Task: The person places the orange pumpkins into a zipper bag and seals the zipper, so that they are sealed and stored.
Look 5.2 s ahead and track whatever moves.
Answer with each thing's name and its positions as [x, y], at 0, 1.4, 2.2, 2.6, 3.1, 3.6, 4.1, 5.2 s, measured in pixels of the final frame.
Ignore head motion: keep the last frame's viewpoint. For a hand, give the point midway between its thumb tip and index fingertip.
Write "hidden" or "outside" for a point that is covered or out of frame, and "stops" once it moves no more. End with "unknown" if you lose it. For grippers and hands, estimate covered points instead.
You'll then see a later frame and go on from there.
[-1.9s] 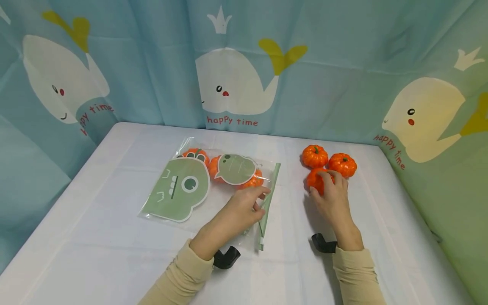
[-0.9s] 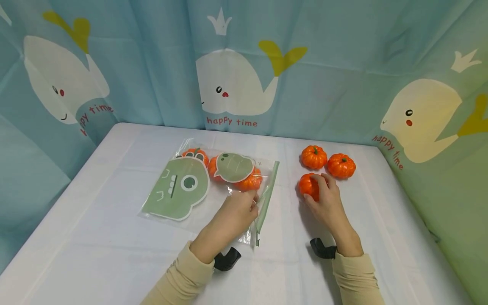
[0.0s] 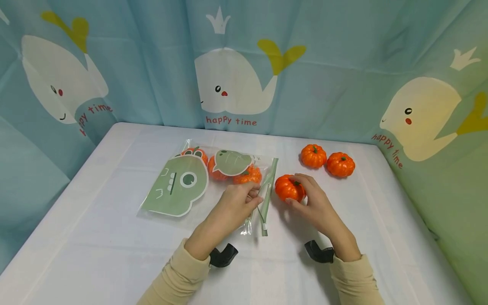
small orange pumpkin: [289, 189] [261, 201] [256, 199] [252, 197] [237, 189] [234, 189] [232, 189] [228, 191]
right hand: [289, 190] [262, 202] [261, 199] [265, 202] [258, 211] [258, 209] [258, 209] [256, 212]

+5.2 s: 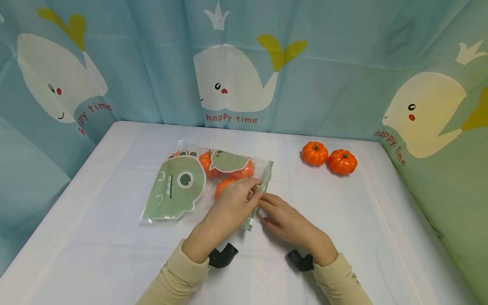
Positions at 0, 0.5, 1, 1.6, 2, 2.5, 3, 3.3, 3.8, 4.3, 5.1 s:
right hand: [257, 211] [262, 217] [280, 200] [300, 177] [306, 165] [312, 153] [310, 152] [309, 152] [308, 155] stops

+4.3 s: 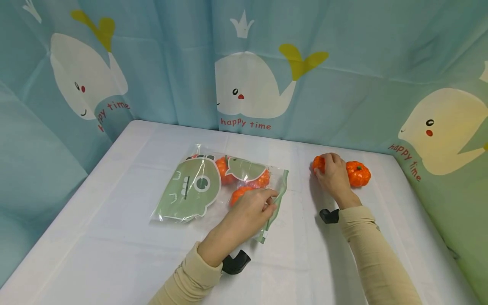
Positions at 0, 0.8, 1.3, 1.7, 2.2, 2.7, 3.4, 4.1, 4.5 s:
small orange pumpkin: [325, 166] [324, 167] [321, 174] [317, 182] [310, 188] [295, 198] [279, 206] [270, 209] [268, 208]
right hand: [320, 165] [321, 167] [318, 174] [314, 182] [307, 188] [293, 196] [275, 205] [267, 209] [273, 209]

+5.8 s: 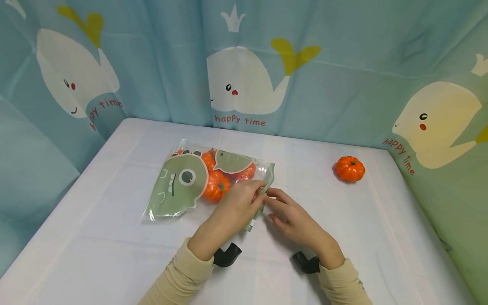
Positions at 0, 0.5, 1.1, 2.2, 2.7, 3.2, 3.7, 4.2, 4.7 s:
small orange pumpkin: [246, 196] [234, 193] [231, 194] [230, 194] stops
right hand: [264, 209] [259, 217] [259, 217] [264, 217] [268, 218] [268, 217] [257, 216] [260, 213] [292, 198]

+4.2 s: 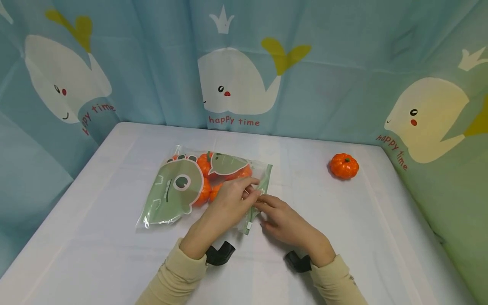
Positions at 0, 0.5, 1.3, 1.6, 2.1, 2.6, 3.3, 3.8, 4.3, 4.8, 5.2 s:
small orange pumpkin: [344, 166] [344, 166] [344, 166] [343, 166] [342, 166] [343, 165] [341, 167] [341, 167] [332, 169] [319, 172] [311, 175]
right hand: [256, 213] [287, 197] [329, 170] [338, 164] [339, 165] [340, 164] [340, 166] [343, 167] [334, 169] [321, 172] [312, 176]

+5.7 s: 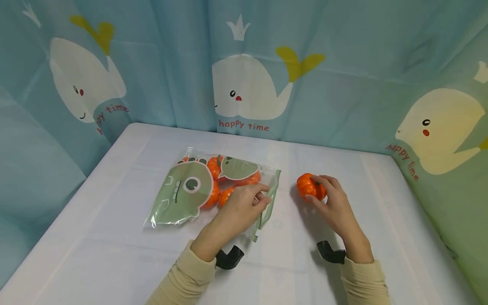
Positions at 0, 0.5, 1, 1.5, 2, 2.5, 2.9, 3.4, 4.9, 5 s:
small orange pumpkin: [310, 187] [307, 191] [299, 195] [287, 200] [276, 208] [268, 208] [263, 207] [258, 209] [264, 202] [265, 202]
left hand: [271, 196] [271, 196] [270, 195] [270, 194] [269, 195] [270, 197] [270, 197] [270, 197] [267, 183] [267, 181]
right hand: [311, 188] [307, 192] [298, 197] [287, 203] [273, 209] [271, 208] [266, 210] [264, 211] [274, 198] [276, 198]

